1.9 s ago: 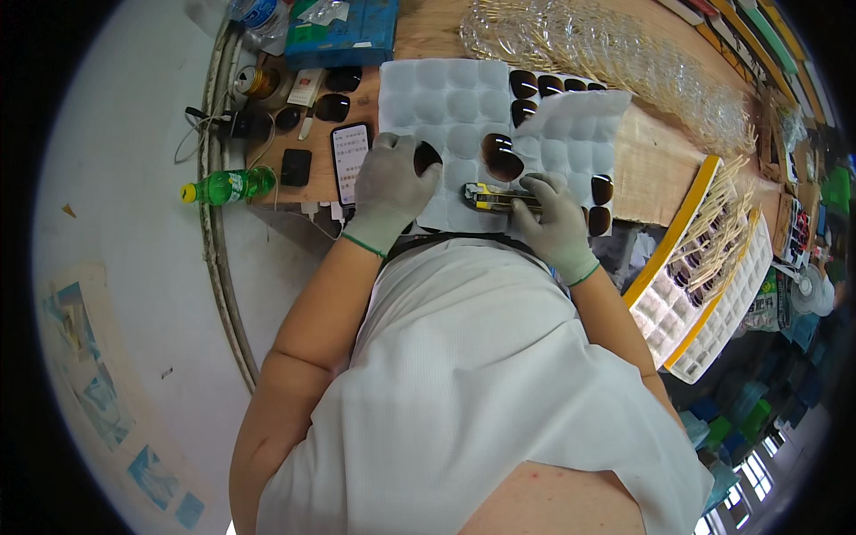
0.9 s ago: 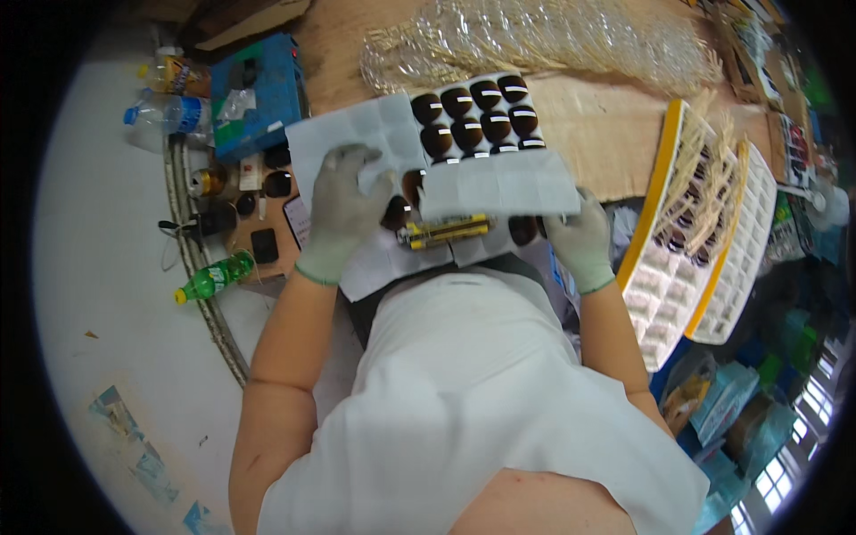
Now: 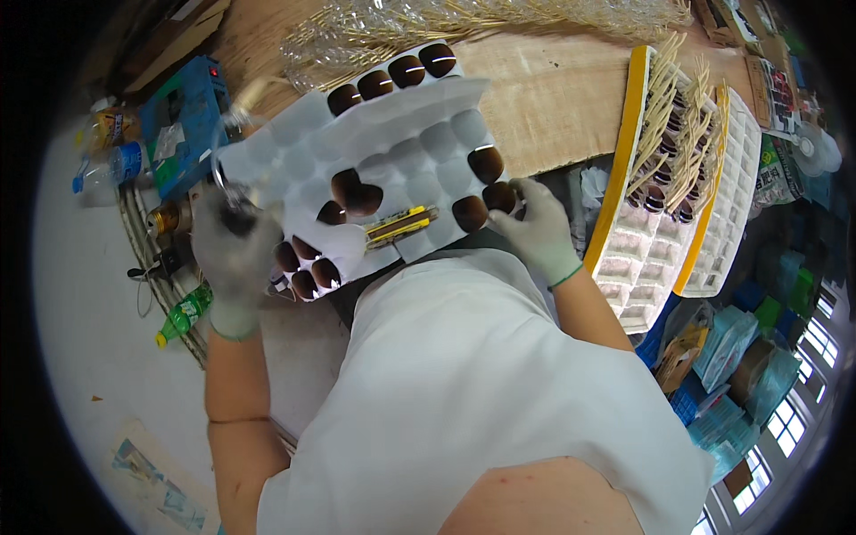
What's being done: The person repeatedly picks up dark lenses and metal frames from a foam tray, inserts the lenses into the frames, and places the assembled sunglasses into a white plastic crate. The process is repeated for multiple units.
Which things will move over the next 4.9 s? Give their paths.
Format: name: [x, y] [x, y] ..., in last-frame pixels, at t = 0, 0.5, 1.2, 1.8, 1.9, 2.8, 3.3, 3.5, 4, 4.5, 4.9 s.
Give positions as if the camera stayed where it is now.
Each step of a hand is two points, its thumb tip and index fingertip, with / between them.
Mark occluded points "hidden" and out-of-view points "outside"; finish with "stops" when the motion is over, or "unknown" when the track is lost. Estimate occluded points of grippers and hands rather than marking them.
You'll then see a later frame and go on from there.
clear glasses frame with gold arms: [234, 167] [306, 313] [382, 350] [375, 320] [368, 328] [341, 347] [387, 310] [415, 251] [377, 324] [333, 365] [333, 385]
dark sunglass lens: [332, 213] [332, 213] [332, 213] [332, 213] [332, 213] [332, 213] [335, 208] [337, 204] [356, 306] [351, 347] [354, 368]
dark sunglass lens: [500, 198] [426, 263] [407, 341] [394, 307] [385, 316] [355, 345] [425, 323] [442, 277] [403, 338] hidden hidden
left hand: [269, 206]/[242, 193] [319, 329]/[324, 304] [399, 374]/[409, 357] [383, 336]/[399, 322] [380, 343]/[393, 320] [353, 366]/[343, 329] [342, 212]/[313, 208] [344, 207]/[315, 207] [372, 324]/[336, 282] [320, 370]/[343, 345] [330, 395]/[351, 379]
right hand: [499, 213]/[513, 190] [449, 270]/[448, 236] [434, 334]/[428, 326] [420, 297]/[424, 298] [413, 305]/[417, 304] [366, 362]/[367, 334] [450, 332]/[461, 318] [463, 297]/[455, 271] [401, 330]/[375, 284] [376, 377]/[362, 364] [376, 382]/[367, 374]

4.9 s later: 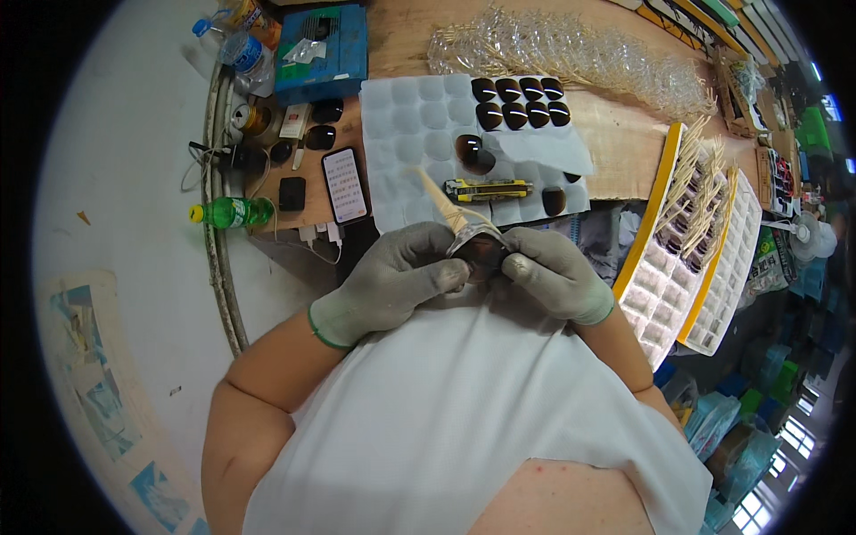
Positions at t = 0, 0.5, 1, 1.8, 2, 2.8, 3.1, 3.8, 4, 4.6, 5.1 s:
clear glasses frame with gold arms: [477, 243] [498, 210] [465, 207] [610, 179] [605, 173] [610, 169] stops
clear glasses frame with gold arms: hidden hidden hidden hidden [415, 76] [458, 180] [469, 217] [550, 221] [547, 215] [507, 220] [498, 257]
dark sunglass lens: [480, 253] [503, 214] [466, 213] hidden hidden hidden hidden hidden hidden hidden hidden
dark sunglass lens: [554, 201] [554, 201] [554, 201] [554, 201] [554, 201] [551, 205] [494, 219] [567, 223] [562, 215] [521, 224] [522, 275]
left hand: [459, 264]/[475, 263] [484, 226]/[486, 232] [459, 235]/[461, 220] [428, 47]/[405, 44] [419, 65]/[414, 70] [443, 216]/[444, 197] [466, 245]/[480, 234] [555, 241]/[556, 235] [552, 236]/[547, 243] [506, 254]/[508, 215] [492, 204]/[500, 193]
right hand: [507, 263]/[487, 265] [522, 234]/[501, 229] [475, 241]/[473, 234] [614, 187]/[612, 185] [600, 180]/[598, 173] [549, 211]/[557, 201] [506, 234]/[507, 202] [589, 228]/[566, 229] [583, 218]/[563, 227] [522, 250]/[514, 241] [529, 285]/[546, 268]

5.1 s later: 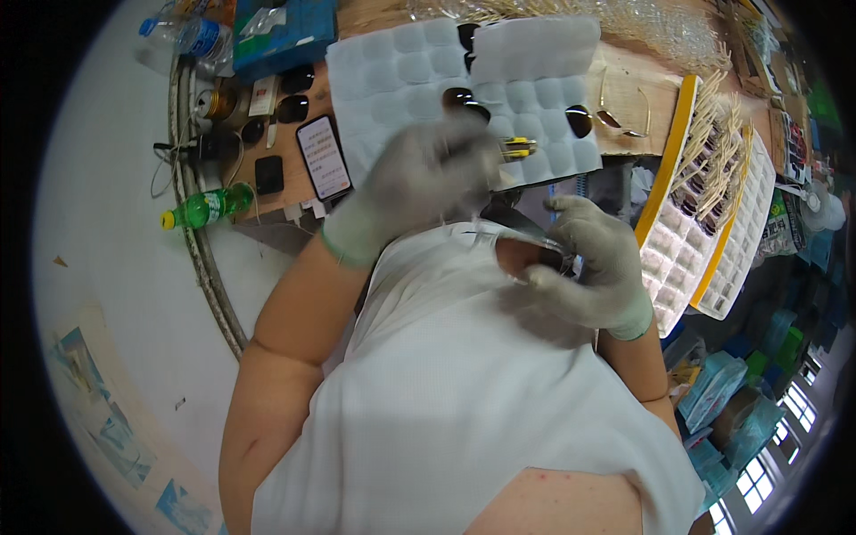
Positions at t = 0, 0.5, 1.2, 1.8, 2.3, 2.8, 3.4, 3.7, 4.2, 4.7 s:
clear glasses frame with gold arms: [498, 238] [616, 167] [488, 200] [443, 224] [445, 202] [475, 225] [636, 145] [611, 135] [624, 131] [624, 131]
clear glasses frame with gold arms: hidden hidden hidden hidden hidden hidden hidden [393, 24] outside [481, 147]
dark sunglass lens: [527, 258] [617, 200] hidden hidden hidden hidden hidden hidden hidden hidden
dark sunglass lens: [578, 120] [578, 120] [578, 120] [578, 120] [578, 120] [578, 120] [578, 120] [578, 120] [582, 123] [518, 144]
dark sunglass lens: [472, 115] [478, 120] [490, 211] [443, 239] [443, 207] [475, 237] hidden hidden hidden hidden
left hand: [488, 172]/[497, 158] [479, 137]/[465, 120] [451, 212]/[479, 188] [410, 238]/[429, 229] [423, 234]/[431, 212] [459, 262]/[460, 233] [482, 28]/[467, 10] [397, 12]/[396, 17] outside [486, 185]/[502, 161]
right hand: [535, 273]/[555, 250] [618, 220]/[622, 147] [512, 256]/[482, 237] [464, 272]/[441, 258] [466, 227]/[438, 222] [478, 274]/[490, 265] [625, 165]/[626, 142] [609, 143]/[609, 126] [581, 136]/[592, 130] [527, 179]/[522, 124]

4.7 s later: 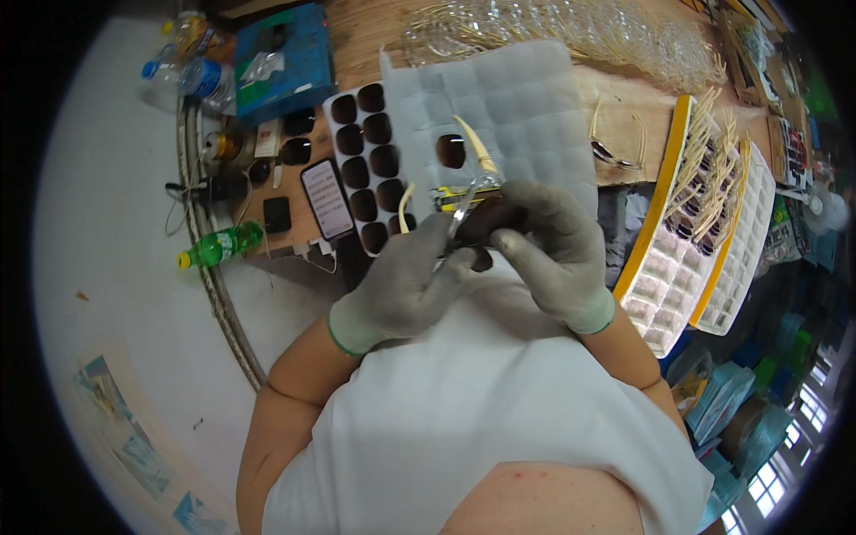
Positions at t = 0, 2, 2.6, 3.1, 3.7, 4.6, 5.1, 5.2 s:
clear glasses frame with gold arms: [615, 156] [615, 156] [615, 156] [615, 156] [615, 156] [615, 156] [625, 228] [648, 258]
clear glasses frame with gold arms: [615, 160] [615, 160] [615, 160] [615, 160] [615, 160] [615, 160] [625, 233] [647, 263]
clear glasses frame with gold arms: [461, 214] [569, 187] [505, 246] [454, 304] [478, 310] [627, 195] [621, 239] [641, 268]
dark sunglass lens: [490, 218] [570, 219] hidden hidden hidden hidden hidden hidden
dark sunglass lens: [451, 151] [445, 150] [510, 254] [456, 308] [486, 313] hidden hidden hidden
left hand: [467, 249]/[482, 224] [449, 156]/[430, 134] [483, 251]/[489, 234] [433, 329]/[447, 313] [454, 341]/[465, 318] [537, 268]/[541, 234] [565, 264]/[565, 240] [580, 258]/[576, 238]
right hand: [503, 241]/[498, 190] [574, 240]/[574, 162] [523, 286]/[509, 277] [488, 316]/[467, 310] [486, 339]/[477, 322] [627, 199]/[626, 175] [633, 219]/[630, 206] [649, 253]/[647, 238]

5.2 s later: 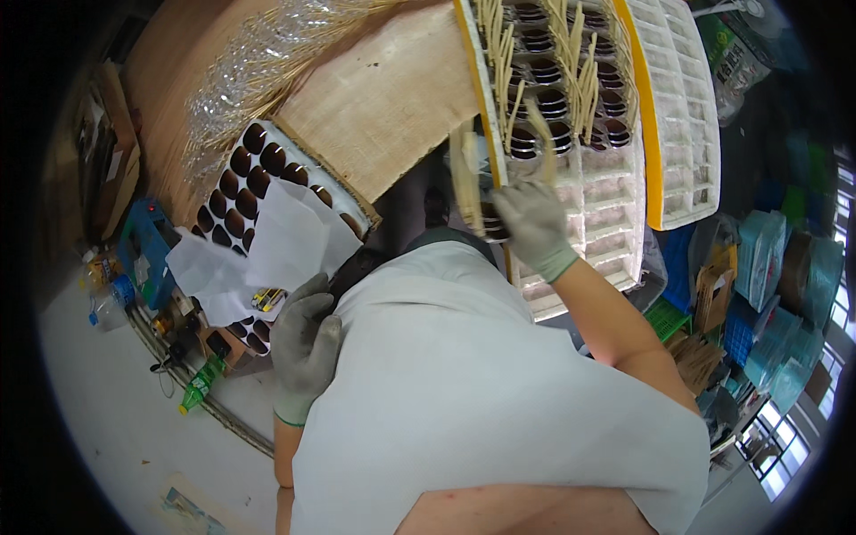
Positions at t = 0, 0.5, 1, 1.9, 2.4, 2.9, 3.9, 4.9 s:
yellow utility knife: [267, 298] [267, 298] [267, 298] [272, 292] [295, 273] [292, 272] [238, 335] [257, 319]
clear glasses frame with gold arms: [506, 217] [537, 173] [545, 170] hidden hidden hidden hidden hidden
clear glasses frame with gold arms: [506, 225] [536, 181] [546, 177] hidden hidden hidden hidden hidden
clear glasses frame with gold arms: [506, 233] [536, 189] [546, 185] hidden hidden hidden hidden hidden
white tissue sheet: [214, 278] [214, 278] [214, 278] [214, 278] [214, 278] [208, 277] [185, 276] [292, 345]
white tissue sheet: [297, 241] [297, 241] [297, 241] [297, 241] [281, 187] [221, 223] [186, 235] [315, 330]
left hand: [331, 322]/[327, 299] [360, 305]/[360, 283] [340, 325]/[336, 303] [268, 326]/[261, 314] [271, 285]/[265, 282] [289, 292]/[273, 276] [246, 355]/[224, 351] [269, 339]/[251, 326]
right hand: [508, 209]/[497, 192] [549, 179]/[546, 167] [517, 194]/[580, 163] [274, 256]/[287, 222] [312, 211]/[326, 196] [247, 260]/[244, 244] [211, 245]/[212, 228] [325, 346]/[319, 319]

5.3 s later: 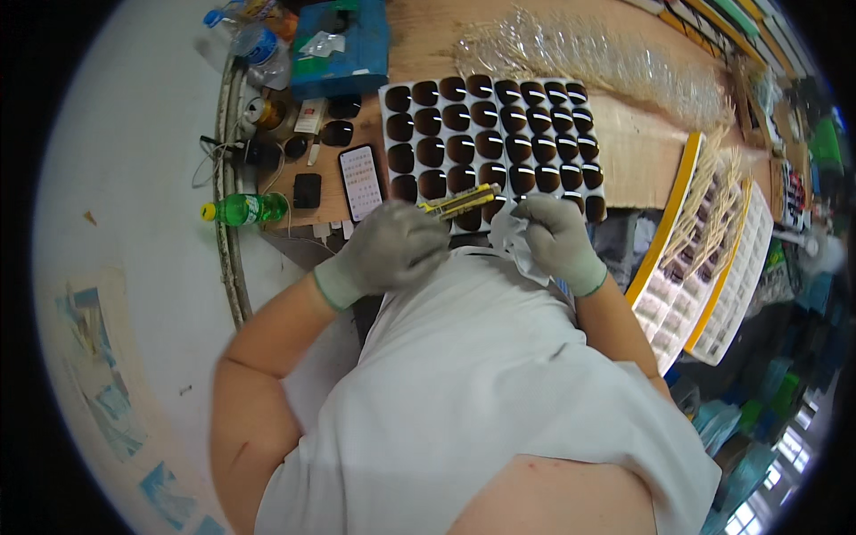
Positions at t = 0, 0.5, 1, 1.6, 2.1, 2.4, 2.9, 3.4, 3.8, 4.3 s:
clear glasses frame with gold arms: hidden hidden hidden [412, 30] [469, 227] [415, 182] [530, 186] [572, 189] [534, 192] [471, 219]
dark sunglass lens: [507, 91] [507, 91] [507, 91] [507, 91] [500, 90] [511, 165] [547, 193] [594, 187] [559, 189] [491, 216]
white tissue sheet: [516, 241] [691, 214] hidden hidden hidden hidden hidden hidden hidden hidden
white tissue sheet: [520, 245] [693, 217] hidden hidden hidden hidden hidden hidden hidden hidden
left hand: [433, 261]/[433, 248] [431, 222]/[435, 214] [452, 62]/[436, 46] [425, 28]/[414, 32] [478, 244]/[481, 232] [425, 210]/[436, 204] [531, 217]/[533, 215] [579, 207]/[571, 221] [535, 214]/[530, 219] [484, 243]/[488, 231]
right hand: [535, 227]/[515, 223] [643, 226]/[669, 206] [613, 225]/[622, 229] [581, 137]/[581, 123] [503, 101]/[511, 84] [510, 169]/[514, 159] [569, 203]/[561, 185] [603, 188]/[583, 203] [568, 206]/[555, 208] [509, 229]/[498, 229]

